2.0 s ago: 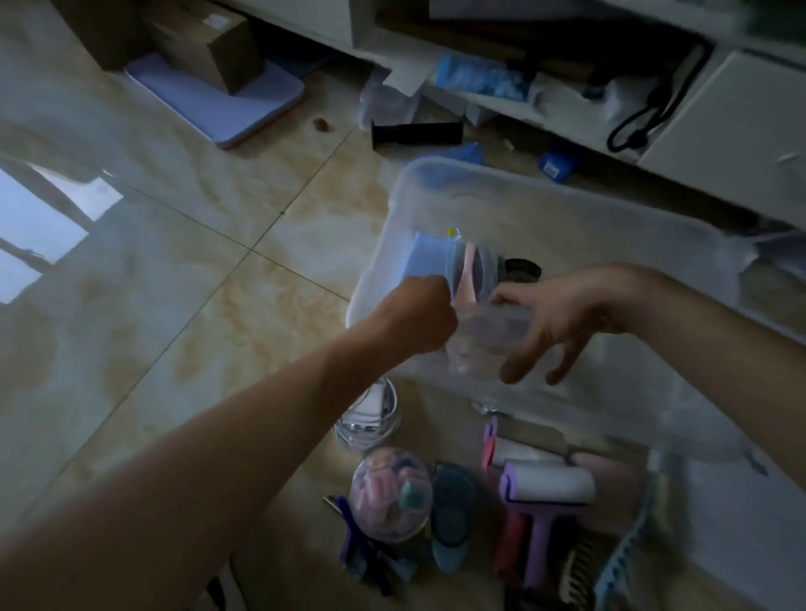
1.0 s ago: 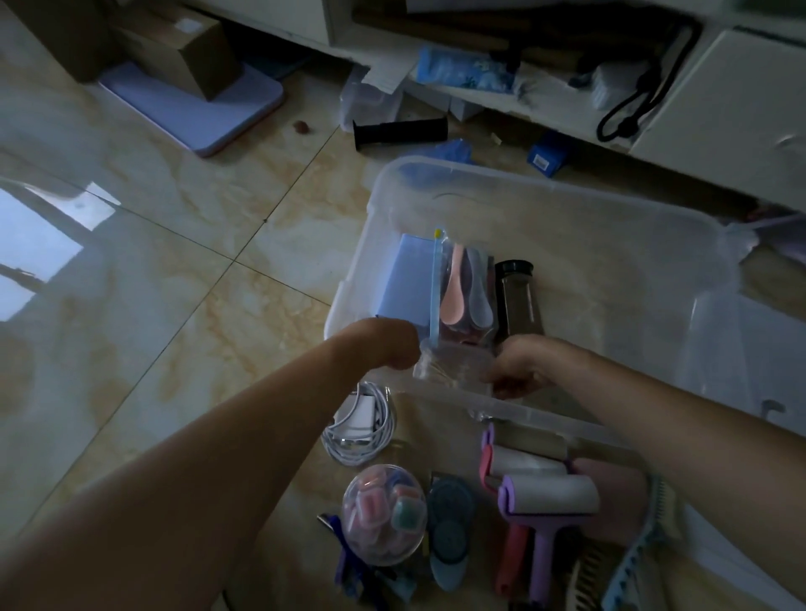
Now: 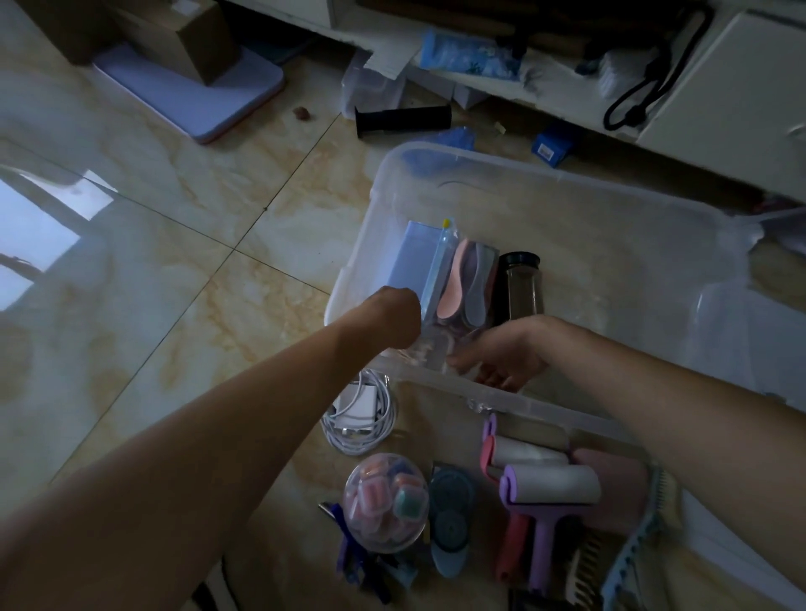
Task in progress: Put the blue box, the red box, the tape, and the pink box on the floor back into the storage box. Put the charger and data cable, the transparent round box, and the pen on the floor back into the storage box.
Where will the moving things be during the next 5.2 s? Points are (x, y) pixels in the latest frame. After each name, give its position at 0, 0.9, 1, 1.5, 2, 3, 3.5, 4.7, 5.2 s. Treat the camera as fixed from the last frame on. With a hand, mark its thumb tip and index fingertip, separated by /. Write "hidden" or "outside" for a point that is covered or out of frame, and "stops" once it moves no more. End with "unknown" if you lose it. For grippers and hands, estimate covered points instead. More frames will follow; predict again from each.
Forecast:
small clear rectangular box: (422, 353) (408, 343) (408, 343) (408, 343) (408, 343) (408, 343) (408, 343) (408, 343) hidden
white charger with coiled cable: (359, 408) (359, 408) (353, 407) (355, 402) (320, 400) (518, 224) (572, 359) (512, 367) (513, 367)
left hand: (406, 314)/(401, 305) (331, 376)/(291, 388) (350, 382)/(323, 399) (360, 394)/(342, 391) (329, 393)/(318, 386) (501, 153)/(457, 213) (532, 357)/(516, 374) (493, 391)/(477, 390) (505, 350)/(460, 365)
right hand: (450, 370)/(463, 382) (367, 390)/(403, 397) (364, 377)/(399, 388) (355, 388)/(381, 385) (321, 379)/(339, 380) (536, 175)/(546, 196) (569, 347)/(553, 344) (502, 365)/(532, 377) (506, 381)/(499, 373)

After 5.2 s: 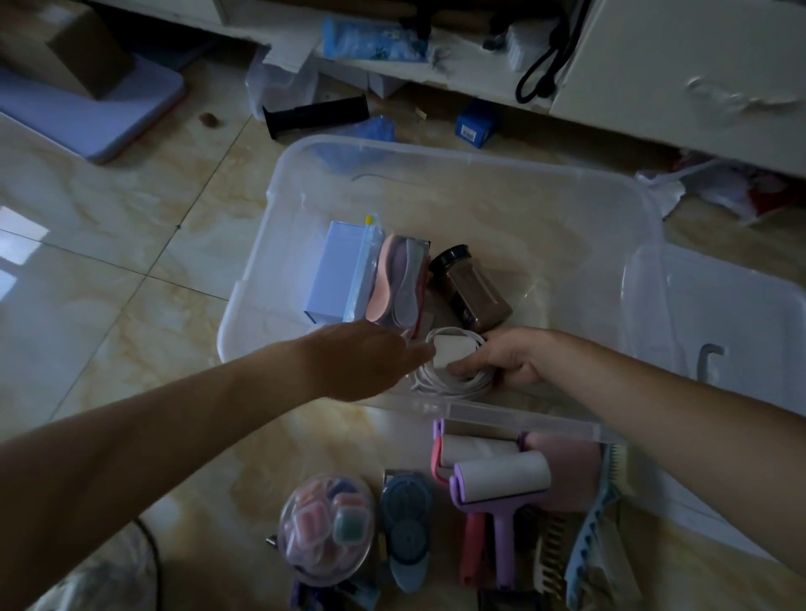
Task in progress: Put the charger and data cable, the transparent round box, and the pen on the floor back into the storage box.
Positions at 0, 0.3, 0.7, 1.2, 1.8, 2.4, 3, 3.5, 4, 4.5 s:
white charger with coiled cable: (452, 359) (449, 357) (443, 357) (442, 355) (429, 360) (423, 360) stops
brown jar with black lid: (471, 289) (471, 289) (471, 289) (471, 289) (471, 289) (471, 289) (471, 289) (445, 283) stops
left hand: (430, 345)/(392, 367) (441, 383)/(405, 369) (439, 395)/(417, 344) (441, 396)/(431, 350) (445, 399)/(430, 363) (441, 396)/(397, 379) (441, 401)/(402, 367) (440, 396)/(401, 366) (442, 388)/(400, 343) (326, 547)/(307, 432)
right hand: (448, 375)/(444, 366) (448, 367)/(440, 368) (441, 362)/(434, 356) (439, 380)/(450, 378) (410, 380)/(426, 369) (430, 391)/(443, 395) (462, 370)/(491, 361) (430, 291)/(437, 291) (428, 272)/(446, 261) (358, 368)/(348, 352)

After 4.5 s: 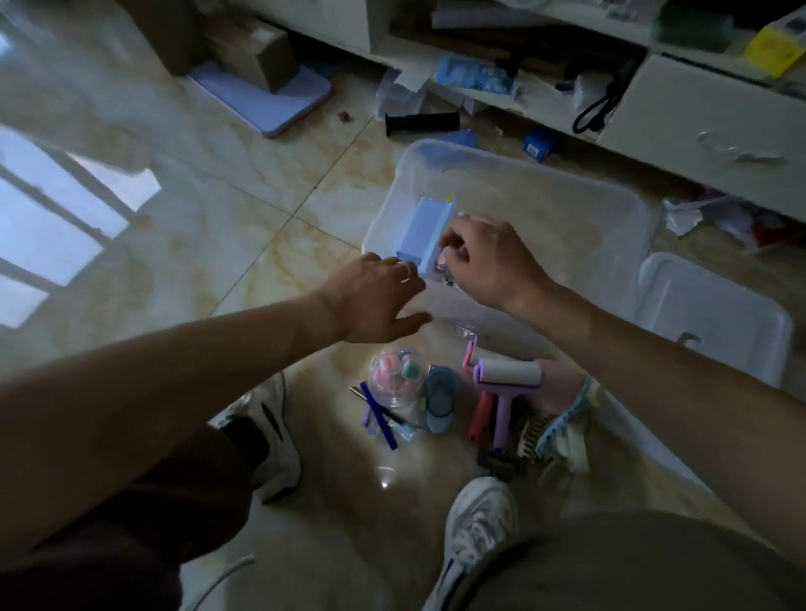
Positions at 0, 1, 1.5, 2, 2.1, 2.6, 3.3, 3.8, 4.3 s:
clear round box with pink and teal items: (397, 374) (405, 374) (406, 368) (408, 369) (408, 370) (423, 325) (536, 246) (534, 260) (534, 257)
left hand: (428, 312)/(417, 282) (398, 409)/(405, 340) (387, 385)/(387, 317) (389, 393)/(392, 344) (394, 394)/(393, 343) (395, 335)/(403, 277) (425, 303)/(440, 277) (426, 285)/(439, 283) (412, 281)/(422, 283)
right hand: (453, 245)/(448, 242) (410, 319)/(414, 347) (398, 315)/(396, 345) (412, 339)/(404, 338) (410, 342)/(402, 339) (434, 292)/(428, 301) (546, 238)/(548, 239) (537, 262)/(541, 259) (533, 224)/(543, 225)

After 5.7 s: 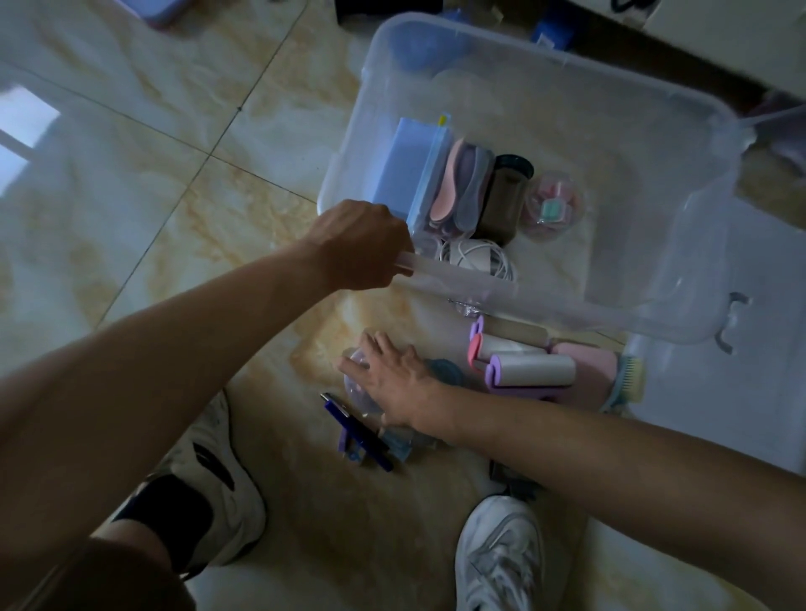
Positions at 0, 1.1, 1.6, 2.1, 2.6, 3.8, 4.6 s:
clear round box with purplish contents: (370, 382) (570, 199) (536, 263) stops
blue and black pens: (356, 432) (356, 432) (356, 432) (356, 432) (356, 432) (340, 397) (378, 343)
small purple printed eraser: (349, 446) (349, 446) (349, 446) (349, 446) (349, 446) (349, 446) (335, 423)
left hand: (399, 257)/(403, 259) (446, 198)/(453, 209) (444, 217)/(450, 232) (450, 224)/(459, 240) (427, 221)/(407, 233) (348, 331)/(361, 312) (341, 425)/(355, 384)
right hand: (384, 415)/(345, 358) (554, 238)/(611, 156) (501, 249)/(541, 255) (538, 265)/(553, 266) (531, 224)/(549, 200) (344, 424)/(350, 374) (374, 347)/(383, 351)

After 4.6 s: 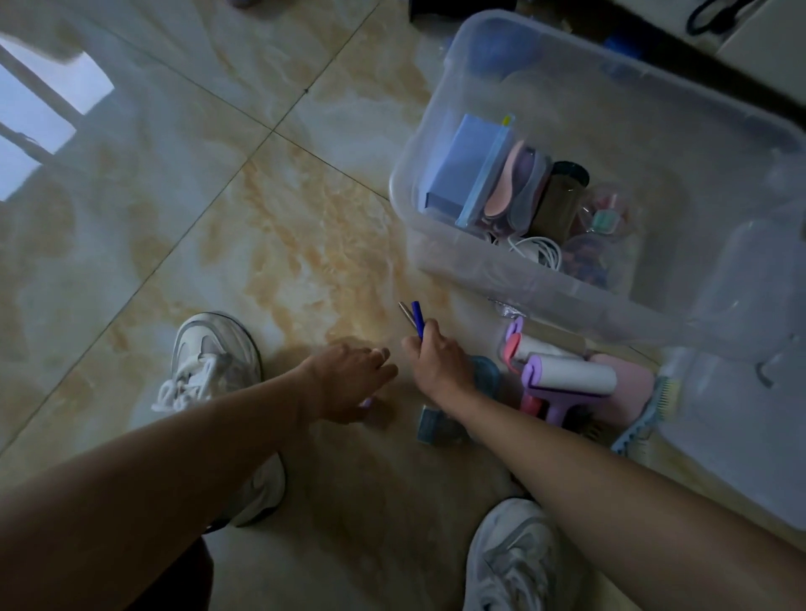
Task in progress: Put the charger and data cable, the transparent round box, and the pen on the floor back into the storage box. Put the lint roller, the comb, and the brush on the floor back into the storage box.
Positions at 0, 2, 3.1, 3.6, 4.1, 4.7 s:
blue and black pens: (419, 328) (611, 206) (601, 242) (600, 244) (625, 237) (625, 237)
small purple printed eraser: (365, 402) hidden (586, 244) (586, 244) (603, 240) (603, 240)
left hand: (371, 404)/(389, 366) (607, 218)/(595, 208) (587, 224)/(581, 221) (571, 221)/(577, 221) (608, 211)/(625, 215) (532, 381)/(538, 321)
right hand: (412, 332)/(420, 338) (592, 211)/(624, 209) (596, 224)/(615, 230) (606, 241)/(615, 233) (652, 202)/(651, 205) (580, 402)/(580, 346)

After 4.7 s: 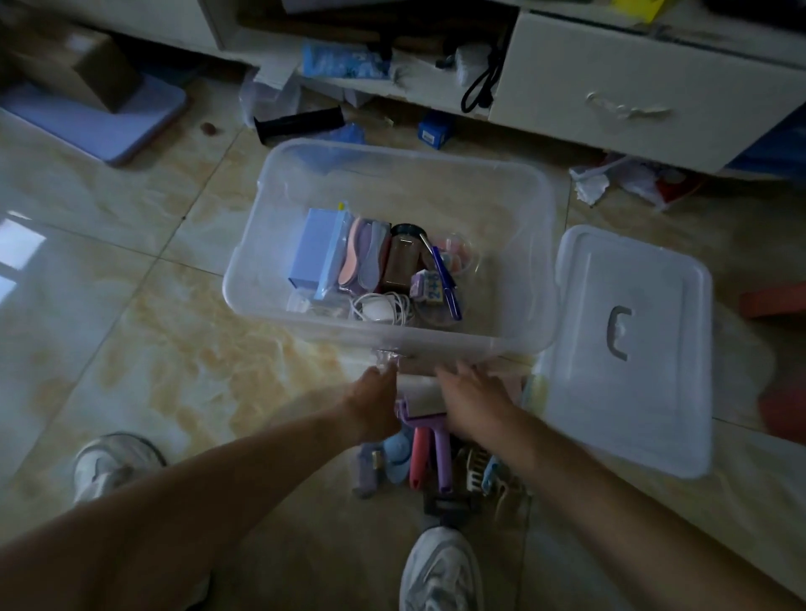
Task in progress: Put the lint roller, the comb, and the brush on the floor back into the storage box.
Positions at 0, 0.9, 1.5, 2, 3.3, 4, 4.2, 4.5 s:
purple and red lint rollers: (424, 413) (433, 409) (439, 388) (464, 210) (455, 251) (474, 257) (480, 260) (476, 255)
left hand: (397, 417)/(396, 363) (439, 421)/(408, 365) (437, 402)/(455, 354) (454, 187)/(459, 197) (468, 223)/(444, 223) (488, 209)/(472, 215) (485, 216)/(467, 223) (478, 210)/(462, 221)
right hand: (441, 424)/(435, 374) (437, 433)/(423, 351) (442, 420)/(422, 334) (456, 194)/(478, 168) (498, 231)/(489, 247) (492, 219)/(494, 235) (494, 219)/(492, 240) (481, 229)/(490, 225)

